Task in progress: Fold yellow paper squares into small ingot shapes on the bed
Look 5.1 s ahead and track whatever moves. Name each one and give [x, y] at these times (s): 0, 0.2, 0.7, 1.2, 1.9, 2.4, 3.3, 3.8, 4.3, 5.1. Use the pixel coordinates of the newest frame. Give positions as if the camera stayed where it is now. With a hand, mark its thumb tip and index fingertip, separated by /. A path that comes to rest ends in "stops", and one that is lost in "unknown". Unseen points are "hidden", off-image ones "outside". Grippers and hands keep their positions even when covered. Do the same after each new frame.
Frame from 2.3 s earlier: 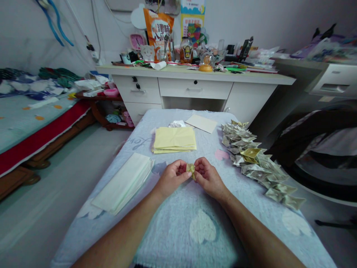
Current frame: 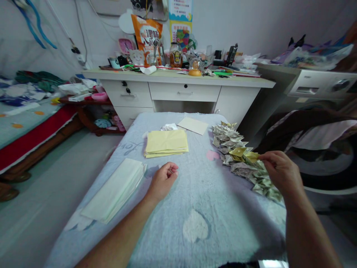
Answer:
left hand: [177, 172]/[178, 169] [178, 173]/[179, 172] [177, 172]/[178, 172] [172, 166]/[173, 167] [171, 166]/[172, 167] [172, 166]/[172, 167] [172, 167]/[173, 167] [167, 163]/[163, 154] [166, 162]/[159, 150] [169, 162]/[159, 149]
right hand: [264, 160]/[258, 159] [265, 162]/[255, 159] [224, 159]/[216, 158] [175, 153]/[174, 142] [173, 151]/[176, 147] [175, 147]/[178, 148] [178, 146]/[179, 147] [178, 143]/[182, 130] [174, 139]/[178, 127] [172, 148]/[175, 136]

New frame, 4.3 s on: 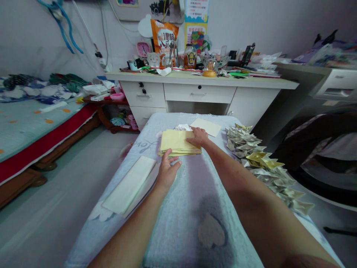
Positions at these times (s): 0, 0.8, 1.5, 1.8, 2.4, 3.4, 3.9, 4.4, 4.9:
yellow paper sheet: [180, 139] [179, 139] [180, 138] [180, 138] [180, 137] [194, 172] [198, 177] [198, 182] [201, 171]
left hand: [180, 162]/[173, 150] [182, 162]/[173, 149] [183, 162]/[174, 147] [182, 162]/[174, 148] [183, 163]/[176, 148] [188, 165]/[184, 153] [190, 168]/[188, 155] unknown
right hand: [186, 139]/[191, 128] [185, 148]/[188, 136] [188, 148]/[187, 145] [189, 144]/[188, 145] [190, 143]/[189, 146] [209, 170]/[207, 154] [207, 180]/[202, 168] [206, 188]/[201, 182] [209, 177]/[205, 177]

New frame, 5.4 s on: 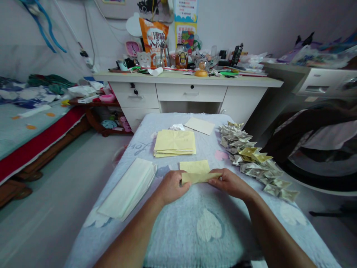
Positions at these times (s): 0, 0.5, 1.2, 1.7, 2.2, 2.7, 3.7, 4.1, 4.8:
left hand: [189, 183]/[193, 183] [184, 175]/[185, 159] [185, 177]/[187, 161] [188, 186]/[192, 187] [192, 181]/[196, 174] [187, 179]/[183, 160] [185, 176]/[187, 168] stops
right hand: [209, 181]/[205, 182] [208, 174]/[211, 158] [209, 175]/[209, 161] [212, 183]/[209, 181] [207, 178]/[203, 177] [209, 175]/[210, 167] [209, 174]/[206, 175] stops

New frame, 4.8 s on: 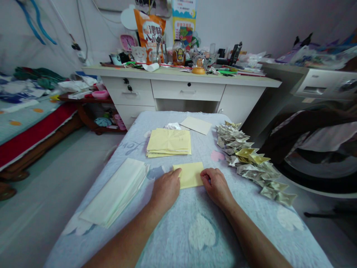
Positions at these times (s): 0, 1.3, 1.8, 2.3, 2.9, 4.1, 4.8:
left hand: [178, 179]/[181, 170] [178, 177]/[181, 169] [178, 177]/[181, 169] [178, 178]/[181, 170] [186, 180]/[191, 178] [187, 186]/[192, 174] [178, 187]/[186, 172]
right hand: [204, 177]/[201, 177] [205, 175]/[201, 175] [204, 176]/[201, 175] [205, 175]/[202, 175] [205, 175]/[202, 175] [189, 182]/[197, 176] [201, 181]/[208, 159]

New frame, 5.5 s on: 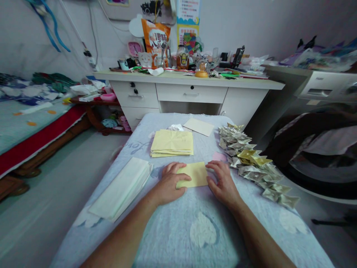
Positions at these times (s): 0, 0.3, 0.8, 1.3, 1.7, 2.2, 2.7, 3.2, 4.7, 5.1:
left hand: [183, 190]/[191, 181] [188, 193]/[193, 179] [187, 181]/[190, 184] [184, 178]/[184, 180] [183, 175]/[186, 177] [173, 166]/[175, 167] [181, 176]/[186, 169] [189, 191]/[190, 186] [189, 191]/[190, 185] [190, 185]/[190, 186]
right hand: [210, 178]/[206, 167] [199, 189]/[193, 174] [196, 187]/[191, 177] [203, 180]/[199, 184] [210, 184]/[209, 163] [208, 178]/[205, 178] [202, 195]/[197, 192] [205, 191]/[202, 190] [202, 185]/[204, 188] [203, 183]/[206, 187]

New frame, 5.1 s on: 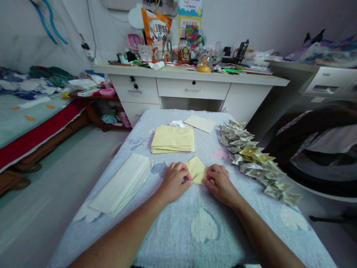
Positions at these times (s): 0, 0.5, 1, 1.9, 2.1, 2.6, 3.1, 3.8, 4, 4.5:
left hand: [191, 182]/[191, 182] [191, 184]/[191, 183] [191, 181]/[189, 182] [190, 182]/[199, 177] [191, 180]/[199, 178] [191, 180]/[201, 177] [192, 179]/[200, 176] [191, 180]/[200, 175] [191, 180]/[200, 175] [191, 181]/[196, 176]
right hand: [204, 180]/[207, 183] [205, 181]/[208, 185] [205, 179]/[208, 183] [205, 179]/[207, 183] [204, 179]/[207, 183] [205, 179]/[206, 178] [197, 178]/[203, 177] [209, 183]/[206, 162] [215, 184]/[206, 162] [205, 177]/[207, 179]

